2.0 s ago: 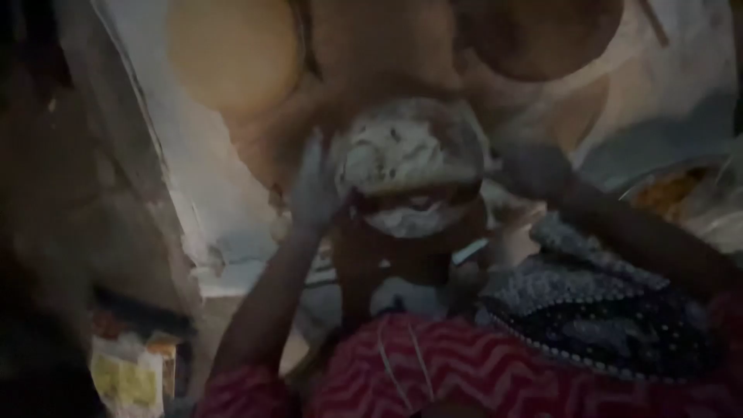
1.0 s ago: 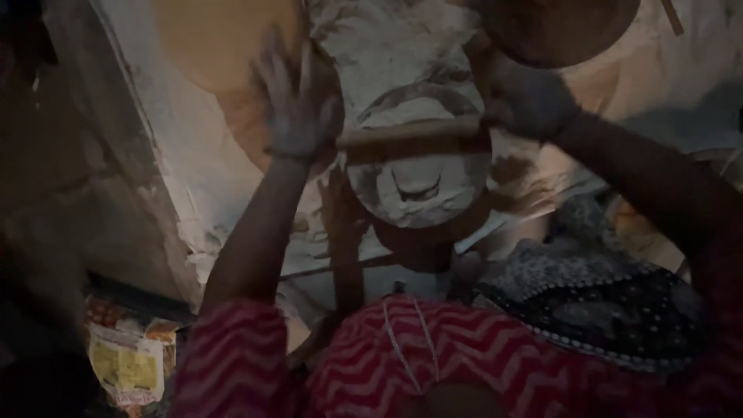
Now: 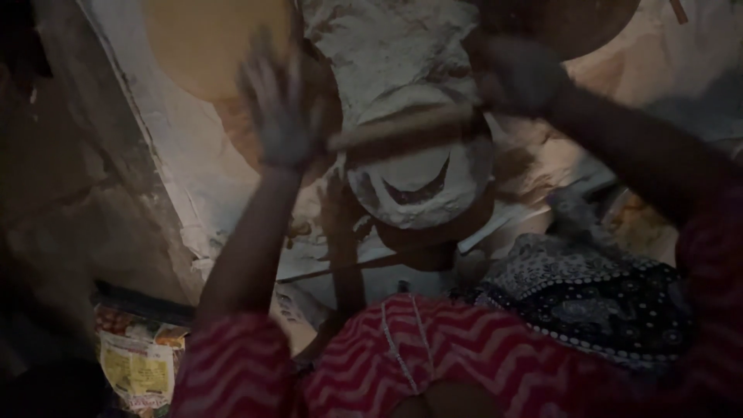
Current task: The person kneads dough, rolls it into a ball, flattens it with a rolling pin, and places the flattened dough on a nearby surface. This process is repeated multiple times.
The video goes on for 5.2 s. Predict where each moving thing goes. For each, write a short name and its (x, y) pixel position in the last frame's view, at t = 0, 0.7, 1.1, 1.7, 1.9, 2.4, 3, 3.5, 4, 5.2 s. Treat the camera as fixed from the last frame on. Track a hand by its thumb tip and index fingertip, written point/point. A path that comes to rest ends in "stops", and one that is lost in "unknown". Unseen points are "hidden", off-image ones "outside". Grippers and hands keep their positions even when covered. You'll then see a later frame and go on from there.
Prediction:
wooden rolling pin: (404, 125) (422, 180) (421, 169) (430, 239) (430, 240) (432, 244) (421, 183) (430, 140) (444, 220) (423, 152)
piece of yellow dough: (414, 165) (414, 165) (414, 165) (457, 190) (468, 223) (449, 184) (420, 126) (420, 126) (418, 133) (424, 128)
left hand: (323, 113)/(296, 67) (343, 184)/(324, 143) (352, 174)/(331, 132) (424, 136)/(421, 121) (426, 179)/(437, 161) (453, 199)/(468, 161) (376, 177)/(373, 137) (355, 140)/(334, 95) (459, 143)/(453, 93) (341, 146)/(318, 106)
right hand: (484, 95)/(480, 70) (487, 156)/(490, 128) (492, 148)/(493, 125) (480, 243)/(480, 229) (480, 250)/(480, 236) (477, 242)/(473, 225) (497, 187)/(492, 160) (504, 128)/(499, 77) (516, 207)/(511, 197) (505, 146)/(495, 100)

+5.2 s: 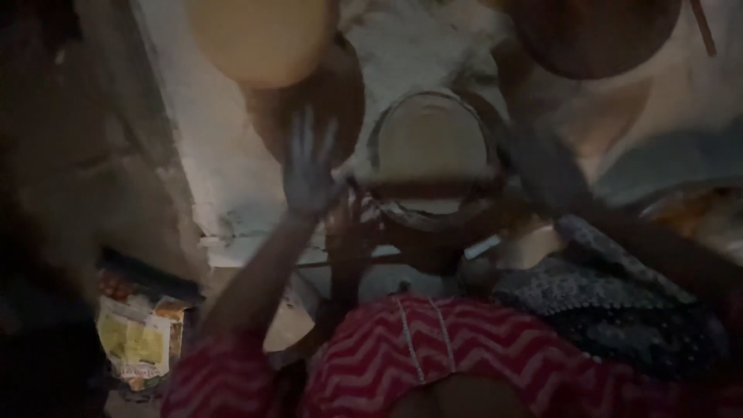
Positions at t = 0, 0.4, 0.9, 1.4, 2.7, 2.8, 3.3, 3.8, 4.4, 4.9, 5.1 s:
wooden rolling pin: (430, 173) (432, 254) (433, 167) (435, 170) (431, 127) (433, 130) (431, 132) (438, 235) (431, 128) (430, 130) (437, 205)
piece of yellow dough: (432, 149) (428, 157) (433, 166) (433, 166) (433, 166) (433, 166) (433, 166) (428, 167) (432, 179) stops
left hand: (349, 160)/(331, 119) (446, 202)/(465, 158) (357, 137)/(342, 87) (358, 157)/(335, 104) (338, 74)/(320, 21) (344, 95)/(320, 40) (342, 122)/(319, 73) (449, 200)/(479, 163) (361, 90)/(330, 30) (353, 114)/(339, 60) (364, 201)/(359, 160)
right hand: (510, 175)/(504, 130) (515, 243)/(502, 228) (514, 163)/(523, 110) (520, 161)/(517, 115) (514, 111)/(529, 50) (514, 116)/(526, 56) (512, 108)/(506, 60) (521, 227)/(514, 215) (527, 109)/(529, 76) (514, 139)/(510, 86) (511, 184)/(500, 148)

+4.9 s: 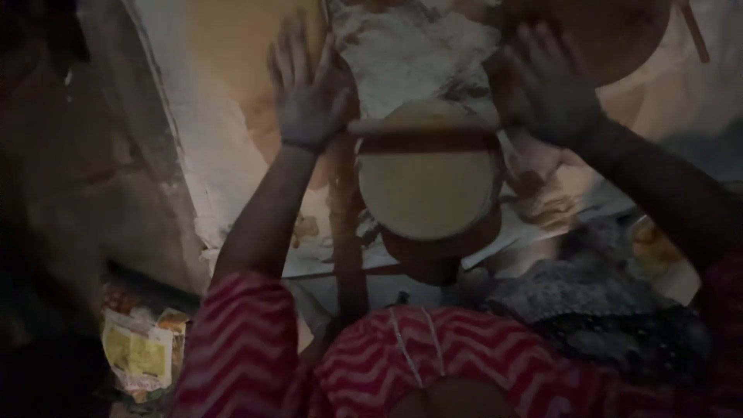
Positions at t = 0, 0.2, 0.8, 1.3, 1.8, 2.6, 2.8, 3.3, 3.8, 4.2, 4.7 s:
wooden rolling pin: (424, 124) (430, 196) (452, 233) (441, 124) (442, 224) (426, 160) (437, 163) (431, 230) (420, 227) stops
piece of yellow dough: (426, 170) (426, 170) (424, 166) (423, 165) (429, 154) (432, 161) (432, 161) (434, 153) (477, 179) (420, 143) (420, 172)
left hand: (348, 109)/(333, 56) (360, 196)/(354, 155) (458, 169)/(435, 125) (368, 103)/(346, 44) (400, 134)/(387, 95) (375, 142)/(352, 92) (373, 155)/(354, 106) (378, 137)/(368, 107) (432, 165)/(430, 147) (421, 136)/(428, 121) (441, 188)/(439, 170)
right hand: (506, 132)/(502, 80) (504, 177)/(493, 141) (514, 225)/(502, 216) (522, 103)/(524, 58) (514, 234)/(501, 213) (514, 153)/(523, 143) (521, 174)/(524, 154) (494, 222)/(490, 211) (479, 164)/(472, 147) (470, 162)/(457, 126) (463, 129)/(448, 116)

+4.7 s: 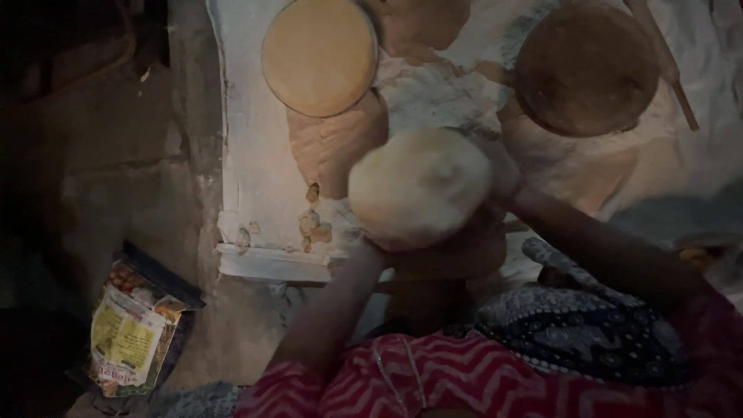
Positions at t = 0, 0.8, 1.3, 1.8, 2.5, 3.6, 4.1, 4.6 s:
piece of yellow dough: (420, 187) (304, 29) (300, 54) stops
left hand: (434, 187)/(434, 174) (347, 44)/(320, 7) (298, 25)/(265, 14) (390, 84)/(381, 59) (307, 223)/(306, 211) (386, 175)/(409, 173) (415, 168)/(440, 160) (392, 146)/(422, 143)
right hand: (461, 155)/(451, 144) (495, 176)/(484, 176) (493, 173)/(480, 174) (478, 185)/(470, 178) (467, 196)/(461, 183) (360, 208)/(346, 174) (367, 204)/(352, 156) (401, 187)/(396, 151)

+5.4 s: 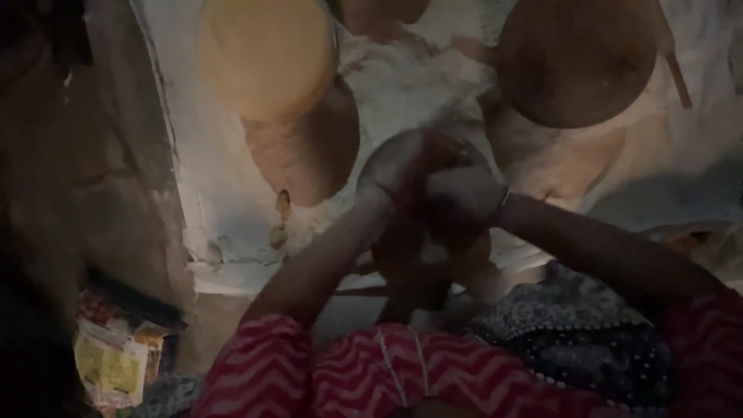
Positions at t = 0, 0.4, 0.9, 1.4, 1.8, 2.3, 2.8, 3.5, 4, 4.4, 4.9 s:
wooden rolling pin: (344, 274) (344, 274) (344, 274) (403, 253) (428, 227) (422, 208) (414, 198) (417, 174) (423, 186) (413, 168) (423, 197)
piece of yellow dough: hidden (421, 207) (421, 207) (413, 201) (425, 178) stops
left hand: (452, 171)/(463, 148) (418, 65)/(418, 46) (409, 123)/(418, 99) (444, 248)/(439, 198) (362, 226)/(354, 178) (357, 222)/(347, 172) (346, 197)/(332, 151) (340, 192)/(327, 141) (347, 213)/(333, 170) (328, 172)/(316, 132) (378, 193)/(355, 150)
right hand: (436, 202)/(421, 192) (481, 133)/(468, 112) (488, 224)/(485, 208) (476, 249)/(474, 235) (507, 229)/(508, 215) (517, 211)/(508, 168) (494, 180)/(485, 141) (488, 123)/(485, 88) (505, 172)/(483, 116) (472, 135)/(469, 86) (495, 198)/(492, 173)

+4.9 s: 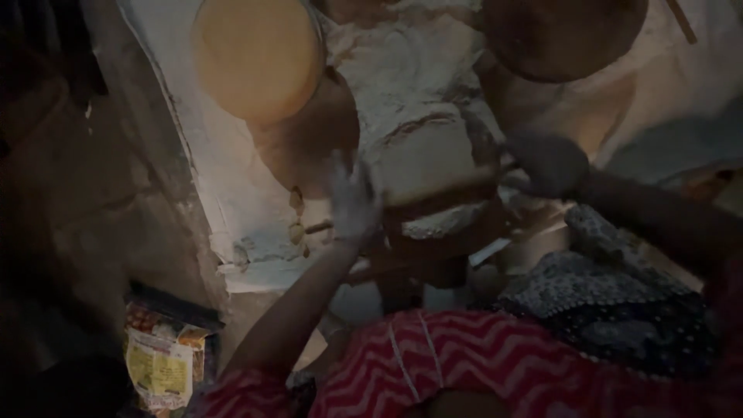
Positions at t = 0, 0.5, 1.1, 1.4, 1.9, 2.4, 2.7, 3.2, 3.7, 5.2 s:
wooden rolling pin: (430, 189) (431, 259) (435, 269) (429, 270) (423, 185) (435, 190) (423, 162) (433, 241) (431, 263) (418, 218)
piece of yellow dough: (426, 160) (424, 168) (426, 206) (409, 131) (422, 162) (422, 162) (422, 162) (419, 169) (420, 176) (415, 163)
left hand: (385, 190)/(357, 150) (425, 144)/(420, 131) (434, 234)/(445, 201) (434, 151)/(440, 110) (351, 190)/(332, 144) (359, 190)/(342, 156) (340, 147)/(315, 109) (434, 199)/(466, 166) (450, 202)/(454, 154) (397, 202)/(396, 163)
right hand: (505, 181)/(499, 155) (492, 253)/(488, 240) (499, 267)/(498, 250) (501, 262)/(501, 245) (505, 171)/(500, 136) (518, 165)/(501, 120) (497, 136)/(490, 89) (508, 232)/(498, 218) (504, 249)/(484, 233) (510, 219)/(479, 194)

